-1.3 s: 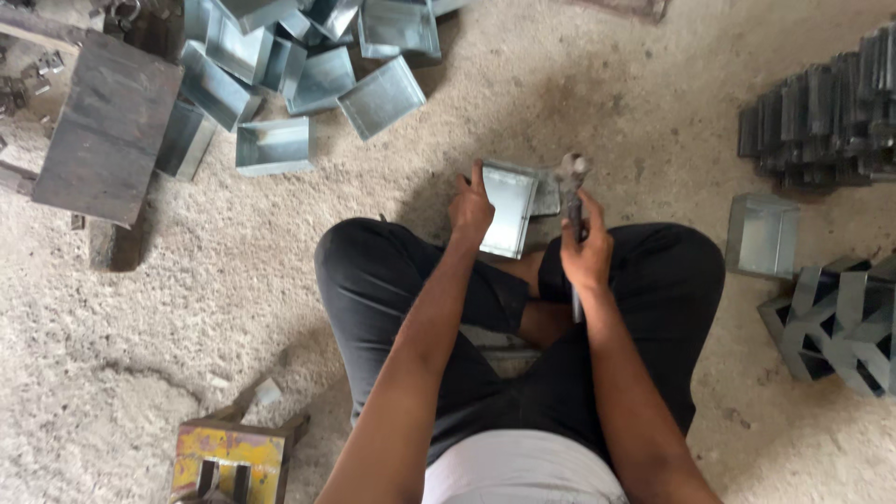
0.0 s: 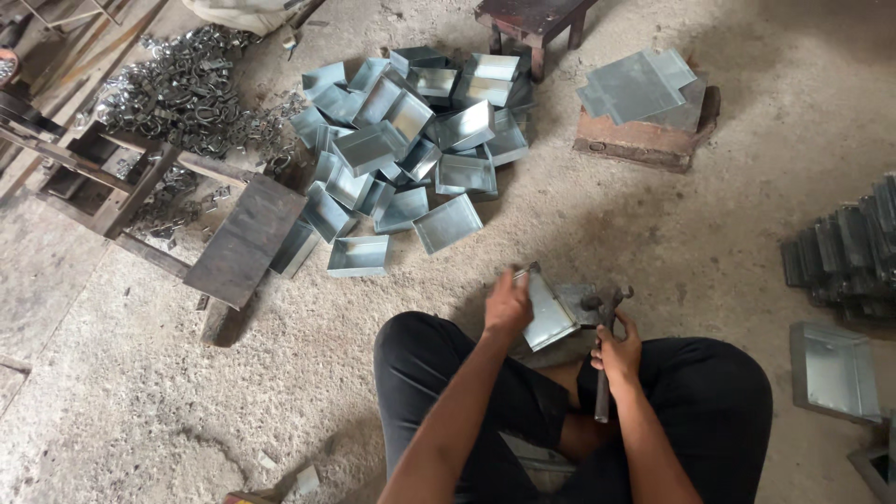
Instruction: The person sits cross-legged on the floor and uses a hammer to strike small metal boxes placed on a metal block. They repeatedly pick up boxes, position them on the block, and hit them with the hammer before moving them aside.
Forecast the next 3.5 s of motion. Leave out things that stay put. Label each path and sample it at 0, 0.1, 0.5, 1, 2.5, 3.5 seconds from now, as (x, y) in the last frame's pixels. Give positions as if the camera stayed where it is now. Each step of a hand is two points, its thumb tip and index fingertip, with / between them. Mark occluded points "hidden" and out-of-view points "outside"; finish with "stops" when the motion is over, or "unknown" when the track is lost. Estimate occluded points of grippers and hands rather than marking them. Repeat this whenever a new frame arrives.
metal hammer: (606, 343) (606, 344) (602, 341) (604, 338) (597, 332) (593, 322)
shiny sheet metal box: (546, 311) (541, 309) (526, 301) (531, 303) (529, 298) (529, 312)
left hand: (526, 300)/(529, 266) (539, 313)/(558, 283) (549, 307)/(543, 273) (547, 307)/(540, 275) (540, 302)/(535, 268) (526, 289)/(542, 273)
right hand: (600, 329)/(612, 312) (599, 330)/(611, 312) (595, 328)/(609, 309) (590, 326)/(605, 307) (582, 325)/(601, 302) (582, 326)/(597, 299)

